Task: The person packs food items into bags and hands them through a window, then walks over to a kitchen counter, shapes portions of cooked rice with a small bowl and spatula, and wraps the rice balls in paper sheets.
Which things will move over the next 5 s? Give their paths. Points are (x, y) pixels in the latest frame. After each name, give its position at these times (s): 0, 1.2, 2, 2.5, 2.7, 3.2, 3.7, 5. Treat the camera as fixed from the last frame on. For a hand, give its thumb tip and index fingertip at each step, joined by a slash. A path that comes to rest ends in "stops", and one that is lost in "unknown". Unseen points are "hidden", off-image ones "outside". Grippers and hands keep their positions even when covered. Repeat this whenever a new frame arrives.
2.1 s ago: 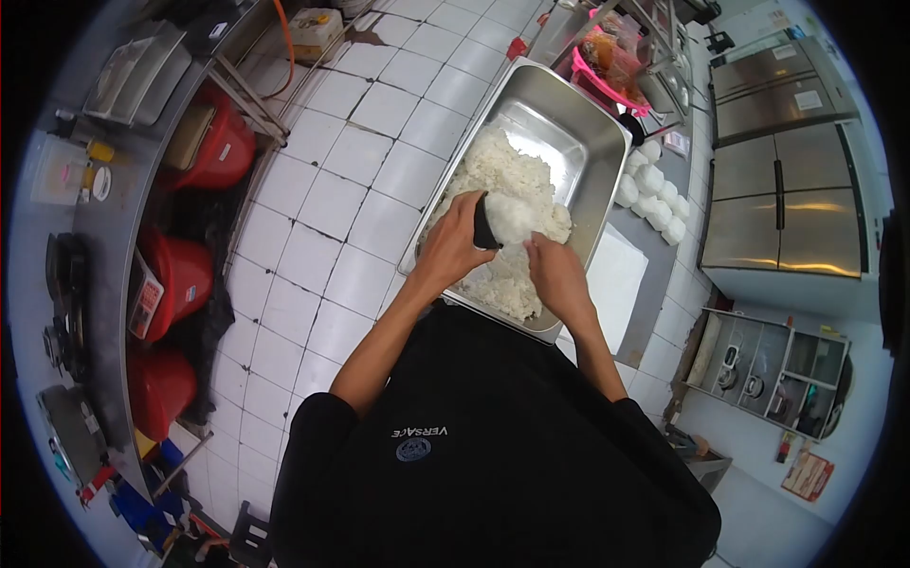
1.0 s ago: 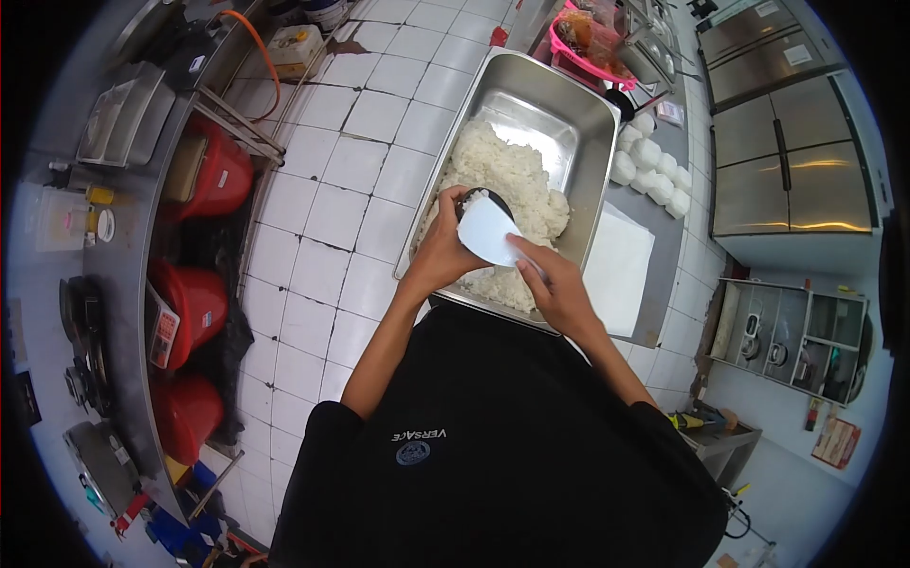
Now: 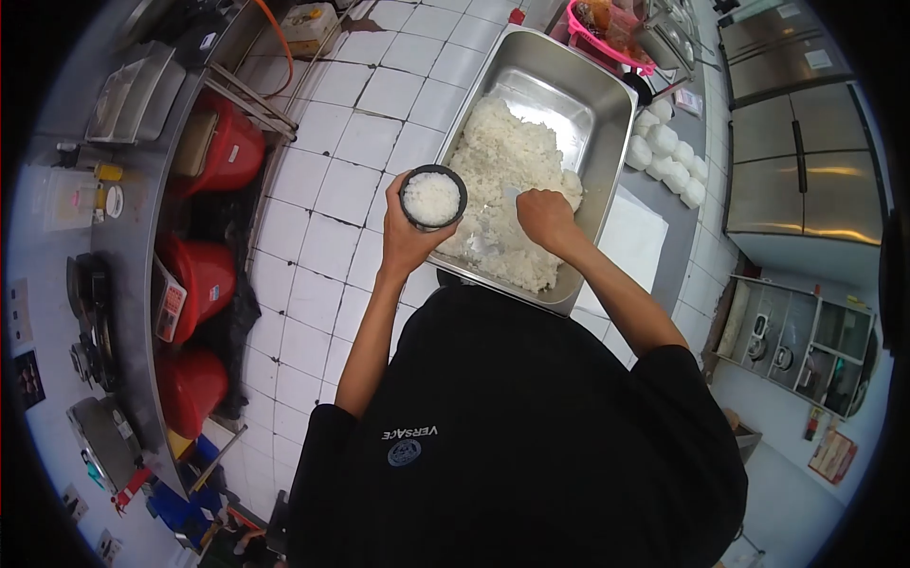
small black bowl: (432, 197) (411, 197) (414, 204) (487, 188) (480, 190) (495, 206) (496, 216) (459, 206)
white plastic rice spatula: (512, 197) (473, 250) (503, 234) (508, 191) (561, 184) (521, 203) (518, 217) (497, 211)
molded rice portion: (432, 197) (411, 197) (414, 204) (492, 186) (483, 180) (497, 202) (492, 213) (453, 202)
left hand: (456, 219)/(410, 172) (439, 214)/(383, 178) (443, 220)/(385, 180) (500, 212)/(478, 155) (507, 215)/(465, 153) (504, 238)/(490, 168) (506, 249)/(490, 181) (480, 236)/(447, 175)
right hand: (529, 209)/(533, 212) (492, 257)/(495, 251) (512, 240)/(509, 247) (525, 248)/(521, 203) (575, 212)/(574, 184) (551, 221)/(543, 206) (549, 240)/(539, 214) (531, 223)/(516, 211)

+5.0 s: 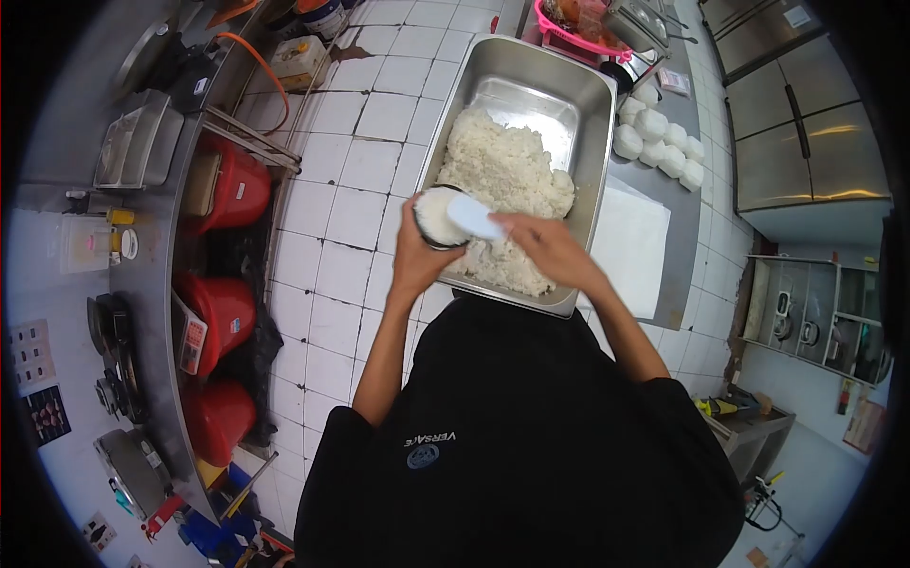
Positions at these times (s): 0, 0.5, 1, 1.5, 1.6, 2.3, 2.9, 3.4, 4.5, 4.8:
small black bowl: (442, 219) (406, 216) (421, 212) (448, 206) (456, 212) (470, 227) (472, 238) (474, 234) (633, 259) (684, 240)
white plastic rice spatula: (476, 219) (474, 262) (512, 193) (479, 204) (485, 209) (488, 214) (488, 225) (487, 237) (496, 262) (496, 262)
molded rice portion: (437, 216) (407, 214) (425, 211) (443, 207) (452, 215) (469, 240) (468, 246) (462, 232) (629, 259) (662, 266)
left hand: (467, 246)/(427, 191) (437, 231)/(382, 200) (446, 231)/(394, 190) (484, 236)/(431, 175) (489, 239)/(443, 175) (484, 253)/(460, 184) (502, 261)/(461, 200) (507, 253)/(455, 210) (606, 309)/(610, 286) (596, 313)/(603, 301)
right hand: (510, 226)/(497, 216) (493, 274)/(488, 259) (521, 217)/(521, 188) (501, 229)/(496, 199) (496, 241)/(493, 211) (511, 240)/(498, 216) (517, 251)/(508, 228) (521, 258)/(508, 237) (622, 271)/(629, 250) (673, 244)/(689, 228)

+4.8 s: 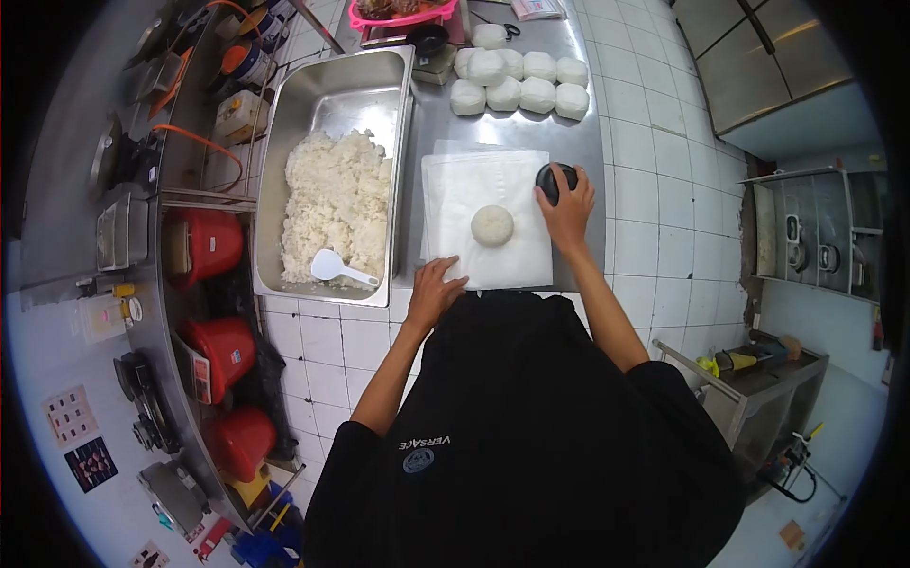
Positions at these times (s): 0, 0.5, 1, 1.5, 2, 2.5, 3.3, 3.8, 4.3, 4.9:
left hand: (461, 292)/(465, 278) (453, 263)/(452, 260) (465, 259)/(464, 257) (471, 258)/(463, 255) (480, 250)/(472, 244) (453, 230)/(452, 236) (496, 234)/(497, 223) (494, 236)/(498, 223) (493, 213)/(492, 176) (486, 241)/(498, 227)
right hand: (540, 190)/(554, 165) (520, 267)/(521, 257) (525, 253)/(525, 251) (511, 258)/(516, 253) (517, 254)/(520, 251) (532, 223)/(528, 228) (516, 200)/(547, 202) (512, 209)/(524, 201) (541, 216)/(535, 214) (542, 232)/(548, 228)

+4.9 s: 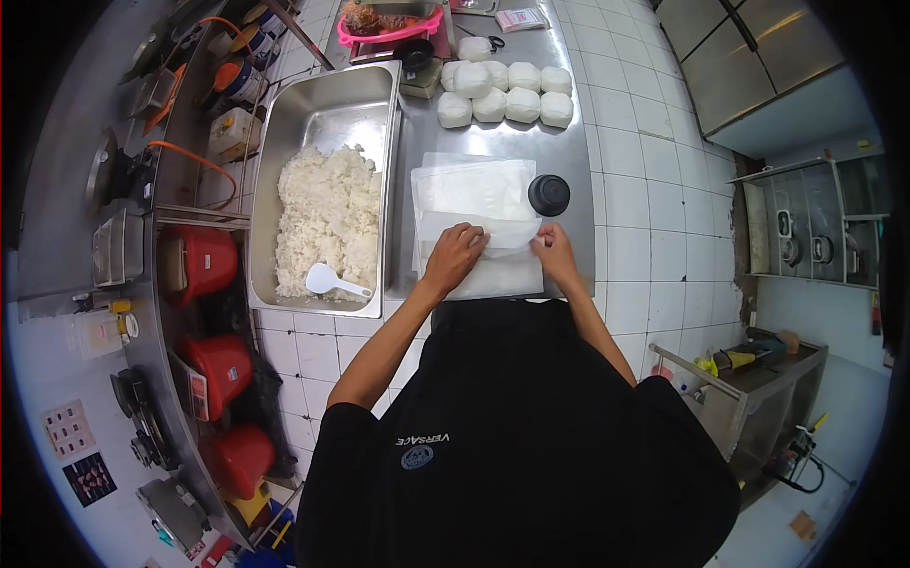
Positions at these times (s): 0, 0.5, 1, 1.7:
left hand: (476, 250)/(487, 236) (478, 261)/(487, 242) (462, 249)/(462, 232) (462, 228)/(460, 226)
right hand: (532, 240)/(537, 235) (543, 230)/(549, 225) (506, 252)/(506, 242) (506, 227)/(506, 227)

